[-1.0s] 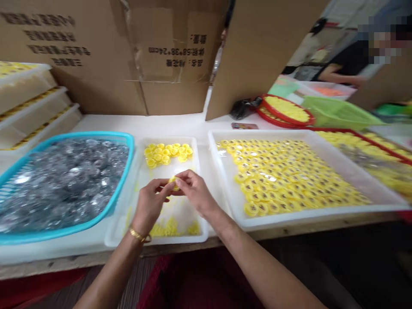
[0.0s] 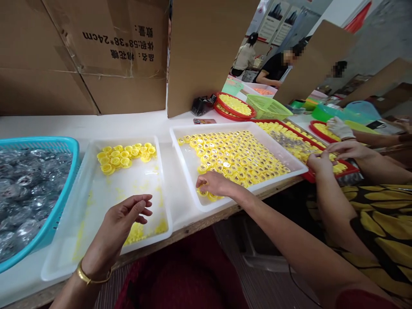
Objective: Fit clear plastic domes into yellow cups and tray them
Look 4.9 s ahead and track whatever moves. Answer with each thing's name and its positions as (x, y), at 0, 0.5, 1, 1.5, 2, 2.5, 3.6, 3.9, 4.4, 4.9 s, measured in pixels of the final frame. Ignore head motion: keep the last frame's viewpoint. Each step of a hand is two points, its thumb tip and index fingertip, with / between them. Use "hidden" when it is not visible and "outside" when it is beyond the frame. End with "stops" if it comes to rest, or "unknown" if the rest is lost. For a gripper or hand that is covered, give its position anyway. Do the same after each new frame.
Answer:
yellow plastic cup: hidden hidden hidden (124, 163) (124, 183) (129, 183) (124, 190) (123, 190) (119, 189) (124, 185)
left hand: (148, 201)/(152, 198) (147, 201)/(150, 200) (31, 182)/(47, 176) (47, 199)/(52, 200) (42, 189)/(52, 188) (117, 201)/(127, 187) (122, 196)/(123, 184) (122, 196)/(122, 185) (117, 196)/(120, 181) (116, 192)/(115, 182)
right hand: (201, 190)/(198, 190) (204, 195)/(202, 201) (158, 164)/(156, 165) (121, 167)/(128, 161) (124, 187)/(125, 182) (128, 190)/(127, 179) (124, 194)/(119, 185) (123, 195)/(119, 182) (124, 186)/(118, 184) (127, 181)/(120, 180)

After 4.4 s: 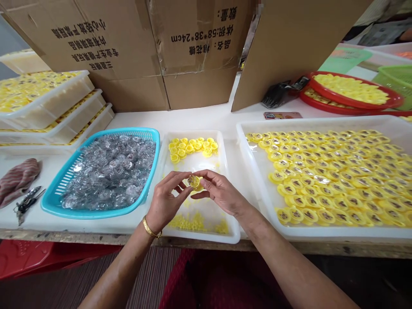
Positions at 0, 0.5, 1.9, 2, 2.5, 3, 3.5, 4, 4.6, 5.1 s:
yellow plastic cup: (194, 181) (198, 178) (196, 175) (197, 175) (199, 177) (202, 176) (203, 173) (269, 171) hidden hidden
clear plastic dome: (191, 181) (190, 178) (194, 175) (194, 175) (198, 177) (201, 175) (203, 172) (269, 170) hidden hidden
left hand: (192, 187)/(195, 174) (191, 183)/(190, 173) (200, 177)/(193, 176) (199, 177)/(193, 177) (202, 179)/(198, 181) (201, 176)/(197, 178) (203, 177)/(198, 171) (197, 187)/(199, 185) (195, 191)/(197, 193) (125, 175)/(128, 172)
right hand: (200, 179)/(193, 176) (203, 175)/(194, 172) (203, 176)/(195, 169) (202, 176)/(195, 169) (201, 175)/(200, 173) (201, 178)/(201, 175) (205, 176)/(203, 166) (269, 171)/(263, 164) (280, 194)/(269, 193) (231, 154)/(227, 153)

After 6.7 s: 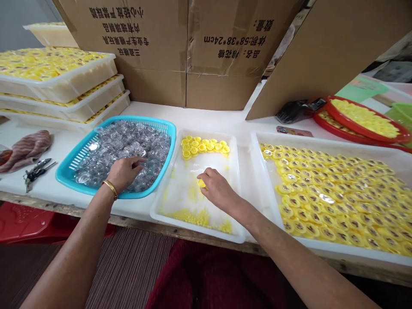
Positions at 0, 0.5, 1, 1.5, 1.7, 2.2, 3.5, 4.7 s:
yellow plastic cup: (202, 183) (201, 184) (202, 181) (202, 186) (211, 177) (212, 179) (208, 182) (206, 186)
left hand: (141, 166)/(144, 161) (143, 163)/(145, 161) (143, 163)/(145, 159) (149, 166)/(151, 163) (161, 166)/(162, 163) (195, 193)/(197, 198) (167, 168)/(171, 169) (203, 183)/(203, 182)
right hand: (204, 186)/(198, 181) (203, 189)/(196, 184) (199, 187)/(200, 179) (200, 193)/(198, 183) (209, 183)/(208, 174) (209, 184)/(209, 174) (205, 184)/(206, 177) (201, 189)/(201, 181)

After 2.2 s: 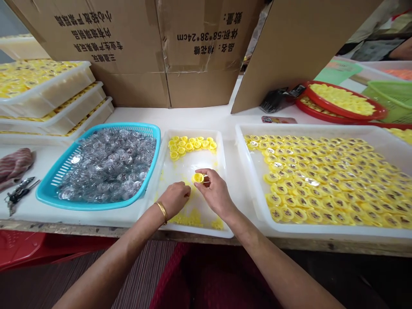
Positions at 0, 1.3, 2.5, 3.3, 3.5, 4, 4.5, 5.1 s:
yellow plastic cup: (198, 178) (196, 181) (191, 186) (193, 183) (193, 183) (193, 183) (191, 182) (195, 179)
left hand: (185, 194)/(187, 198) (152, 172)/(156, 173) (188, 183)/(188, 182) (190, 187)/(189, 173) (194, 186)/(194, 175) (195, 186)/(196, 176) (194, 185)/(193, 176) (195, 186)/(199, 178)
right hand: (196, 183)/(195, 173) (192, 183)/(194, 176) (187, 189)/(187, 181) (190, 188)/(189, 178) (192, 190)/(189, 179) (193, 189)/(188, 181) (194, 188)/(186, 176) (194, 181)/(189, 172)

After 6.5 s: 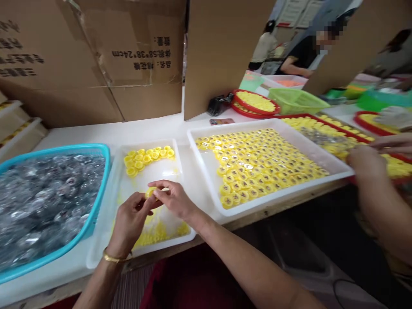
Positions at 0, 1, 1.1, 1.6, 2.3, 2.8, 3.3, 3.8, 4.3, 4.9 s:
yellow plastic cup: hidden hidden hidden hidden hidden (166, 164) (162, 195) (159, 201) (156, 202) (153, 192)
left hand: (157, 195)/(153, 205) (150, 205)/(154, 203) (148, 204)/(153, 202) (99, 196)/(107, 192) (91, 204)/(99, 200) (144, 211)/(148, 205) (153, 229)/(158, 231) (148, 202)/(155, 204) (150, 196)/(156, 201) (145, 206)/(147, 200)
right hand: (152, 191)/(148, 187) (218, 177)/(214, 179) (218, 177)/(213, 178) (207, 161)/(203, 160) (172, 154)/(171, 154) (168, 163)/(166, 162) (163, 201)/(158, 194) (155, 207)/(155, 203) (156, 207)/(156, 202) (149, 198)/(155, 191)

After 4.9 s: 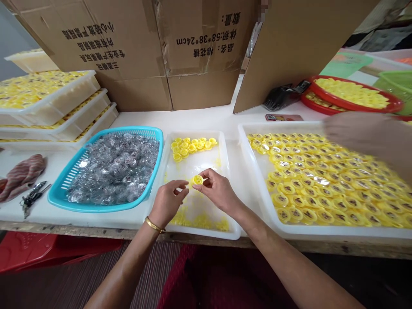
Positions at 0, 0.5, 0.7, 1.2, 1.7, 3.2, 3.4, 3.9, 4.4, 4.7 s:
left hand: (189, 191)/(190, 186) (192, 187)/(190, 185) (193, 189)/(192, 180) (189, 193)/(190, 190) (193, 183)/(191, 182) (145, 175)/(145, 178) (137, 170)/(136, 174) (184, 180)/(183, 176) (191, 182)/(190, 179) (187, 181)/(187, 178)
right hand: (194, 185)/(199, 180) (195, 183)/(199, 180) (193, 184)/(196, 182) (197, 177)/(197, 176) (198, 178)/(194, 175) (195, 186)/(194, 178) (198, 182)/(195, 177) (201, 178)/(197, 175) stops

